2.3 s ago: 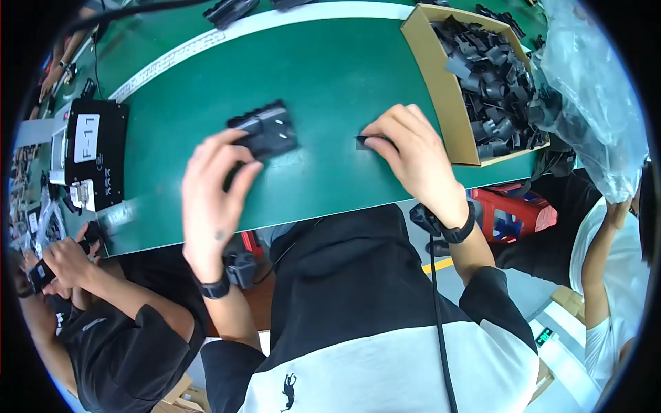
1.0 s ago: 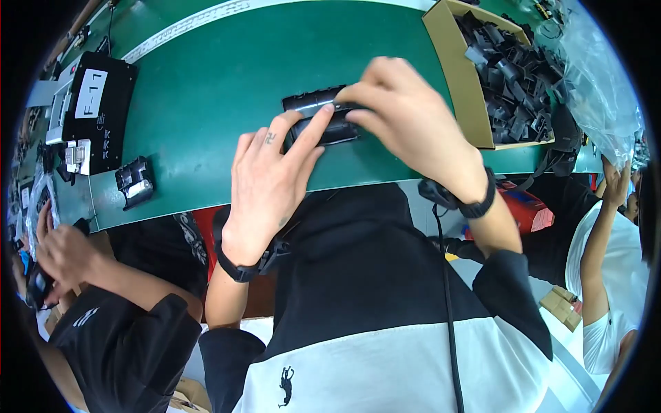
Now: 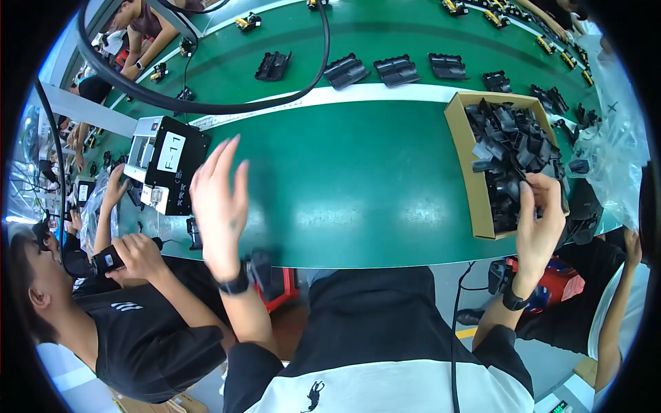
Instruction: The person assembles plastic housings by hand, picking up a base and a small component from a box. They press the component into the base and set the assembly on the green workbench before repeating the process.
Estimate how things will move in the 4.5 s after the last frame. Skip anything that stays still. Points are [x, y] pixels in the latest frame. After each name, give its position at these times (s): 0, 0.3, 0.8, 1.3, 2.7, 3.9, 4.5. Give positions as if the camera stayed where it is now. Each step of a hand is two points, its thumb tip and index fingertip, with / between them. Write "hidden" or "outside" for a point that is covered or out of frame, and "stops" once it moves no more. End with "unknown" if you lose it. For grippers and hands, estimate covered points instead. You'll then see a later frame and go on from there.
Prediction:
black plastic housing: [195, 233] [213, 231] [325, 211] [336, 206] [335, 203] [334, 212] [335, 202]
small black plastic piece: hidden [500, 160] [405, 195] hidden [353, 196] hidden hidden
left hand: [244, 160]/[235, 135] [226, 231]/[207, 212] [323, 238]/[317, 200] [338, 228]/[333, 200] [339, 222]/[347, 194] [340, 225]/[347, 197] [340, 220]/[346, 191]
right hand: [520, 185]/[524, 179] [508, 159]/[506, 150] [412, 186]/[403, 180] [396, 177]/[379, 163] [356, 196]/[357, 188] stops

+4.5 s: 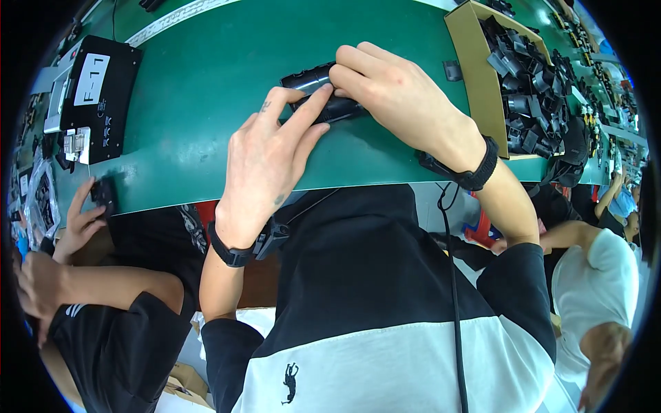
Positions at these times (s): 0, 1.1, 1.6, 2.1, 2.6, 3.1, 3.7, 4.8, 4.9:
black plastic housing: [323, 95] [329, 107] [340, 106] outside outside stops
black plastic housing: [126, 12] [126, 12] [126, 12] [126, 12] outside outside outside [293, 73] [300, 76]
small black plastic piece: hidden [422, 44] [422, 44] [416, 42] [411, 42] [406, 41] [392, 49] [357, 77] [341, 76]
left hand: [320, 125]/[331, 87] [316, 102]/[311, 93] [315, 105]/[305, 102] outside outside outside outside [289, 104]/[291, 86] [300, 107]/[298, 83]
right hand: [342, 91]/[345, 82] [349, 96]/[356, 90] [331, 103]/[325, 95] [419, 61]/[407, 39] [404, 66]/[395, 49] [407, 47]/[403, 32] [400, 60]/[392, 37] [364, 73]/[368, 64] [350, 72]/[350, 63]

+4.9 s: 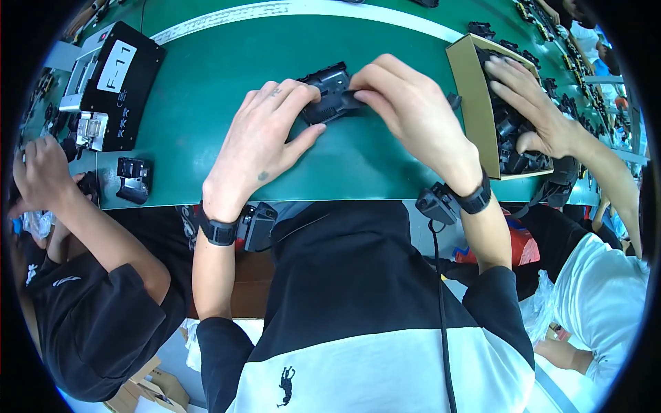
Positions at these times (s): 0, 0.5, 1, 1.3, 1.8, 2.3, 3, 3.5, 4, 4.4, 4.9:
black plastic housing: [324, 95] [329, 101] [325, 100] [325, 103] [328, 109] [337, 115] [343, 90] [289, 2] outside outside outside
black plastic housing: [133, 180] [133, 180] [133, 180] [133, 180] [133, 180] [133, 180] [133, 180] [142, 171] [151, 162] [158, 156] [279, 136]
left hand: [311, 125]/[311, 103] [313, 130]/[331, 94] [304, 128]/[324, 96] [308, 126]/[325, 98] [320, 136]/[327, 109] [318, 109]/[323, 77] [327, 88]/[323, 82] outside outside [147, 141]/[132, 122] [283, 146]/[255, 113]
right hand: [359, 96]/[359, 88] [349, 97]/[347, 87] [339, 89]/[343, 80] [338, 98]/[342, 91] [340, 107]/[345, 101] [424, 109]/[421, 89] [391, 128]/[404, 120] [392, 129]/[403, 124] [396, 130]/[403, 126] [404, 131]/[407, 124] [400, 124]/[400, 116]

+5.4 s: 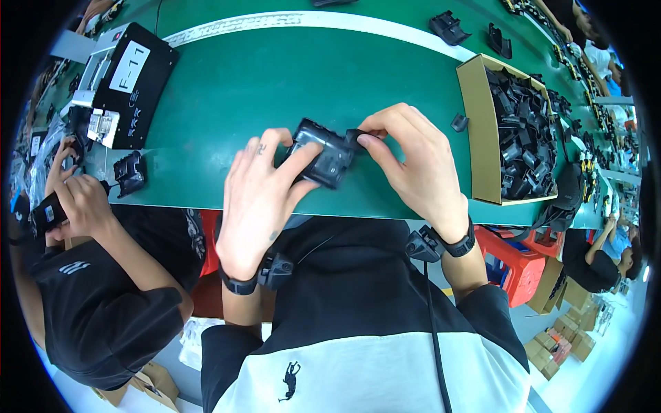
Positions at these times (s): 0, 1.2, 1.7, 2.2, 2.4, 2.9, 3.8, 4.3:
black plastic housing: [320, 154] [332, 147] [340, 143] [329, 84] [284, 27] outside hidden hidden
black plastic housing: [129, 172] [129, 172] [129, 172] [129, 172] [129, 172] [129, 172] [158, 172] [353, 145]
small black plastic piece: [460, 123] [460, 123] hidden hidden hidden [440, 135] [438, 138] [373, 151]
left hand: [300, 188]/[306, 145] [330, 174]/[333, 145] [330, 145]/[322, 138] [317, 84]/[306, 81] [276, 26]/[268, 25] outside [173, 177]/[157, 162] [347, 172]/[358, 134]
right hand: [366, 141]/[368, 129] [353, 144]/[356, 139] [440, 139]/[442, 117] [440, 146]/[437, 123] [432, 146]/[430, 122] [432, 140]/[438, 123] [444, 142]/[445, 135] [386, 147]/[390, 140]

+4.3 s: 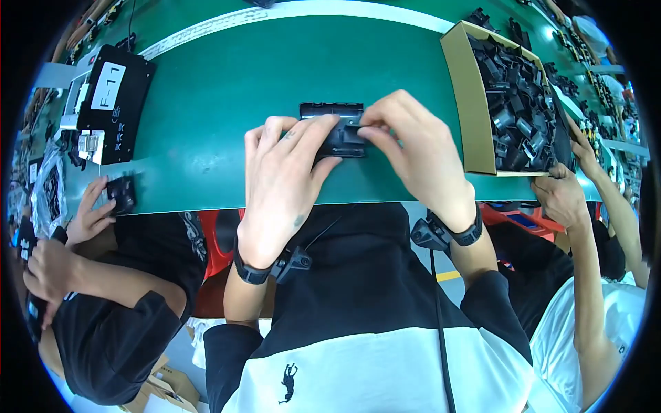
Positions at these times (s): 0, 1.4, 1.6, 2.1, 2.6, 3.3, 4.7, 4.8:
black plastic housing: [333, 130] [338, 134] [341, 134] [353, 131] [353, 134] [360, 137] [361, 128] [354, 131]
left hand: [331, 159]/[337, 118] [335, 145]/[337, 118] [335, 133]/[334, 119] [340, 133]/[329, 127] [334, 133]/[325, 129] [325, 144]/[321, 133] [334, 139]/[331, 129] [339, 141]/[332, 130]
right hand: [368, 129]/[371, 120] [408, 127]/[406, 115] [414, 129]/[411, 119] [404, 131]/[405, 126] [442, 159]/[444, 155] [512, 114]/[519, 104] [384, 128]/[383, 115] [369, 131]/[366, 119]

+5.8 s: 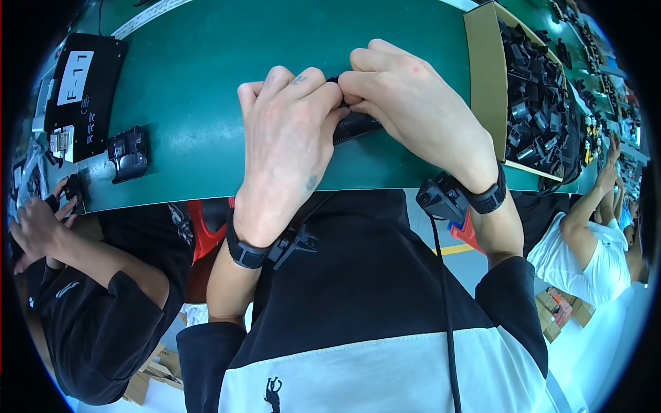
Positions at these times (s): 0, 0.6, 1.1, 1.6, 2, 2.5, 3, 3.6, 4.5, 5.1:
black plastic housing: outside outside outside [367, 12] outside outside stops
black plastic housing: outside outside outside outside outside outside [302, 10] [337, 72] [382, 66] [382, 46]
black plastic housing: [347, 108] outside outside stops
small black plastic piece: hidden hidden [425, 123] [413, 133] [410, 133] [414, 125] [409, 126] hidden hidden hidden
left hand: [338, 106]/[335, 106] outside outside [337, 1]/outside outside outside [283, 52]/[284, 38] [331, 110]/[342, 69] [315, 106]/[333, 72] [315, 82]/[329, 48]
right hand: [353, 104]/[360, 100] [410, 107]/[413, 77] [416, 133]/[428, 124] [414, 137]/[424, 130] [412, 139]/[418, 130] [421, 128]/[422, 121] [424, 129]/[424, 120] [362, 82]/[366, 77] [349, 75]/[356, 70] [394, 68]/[401, 52]

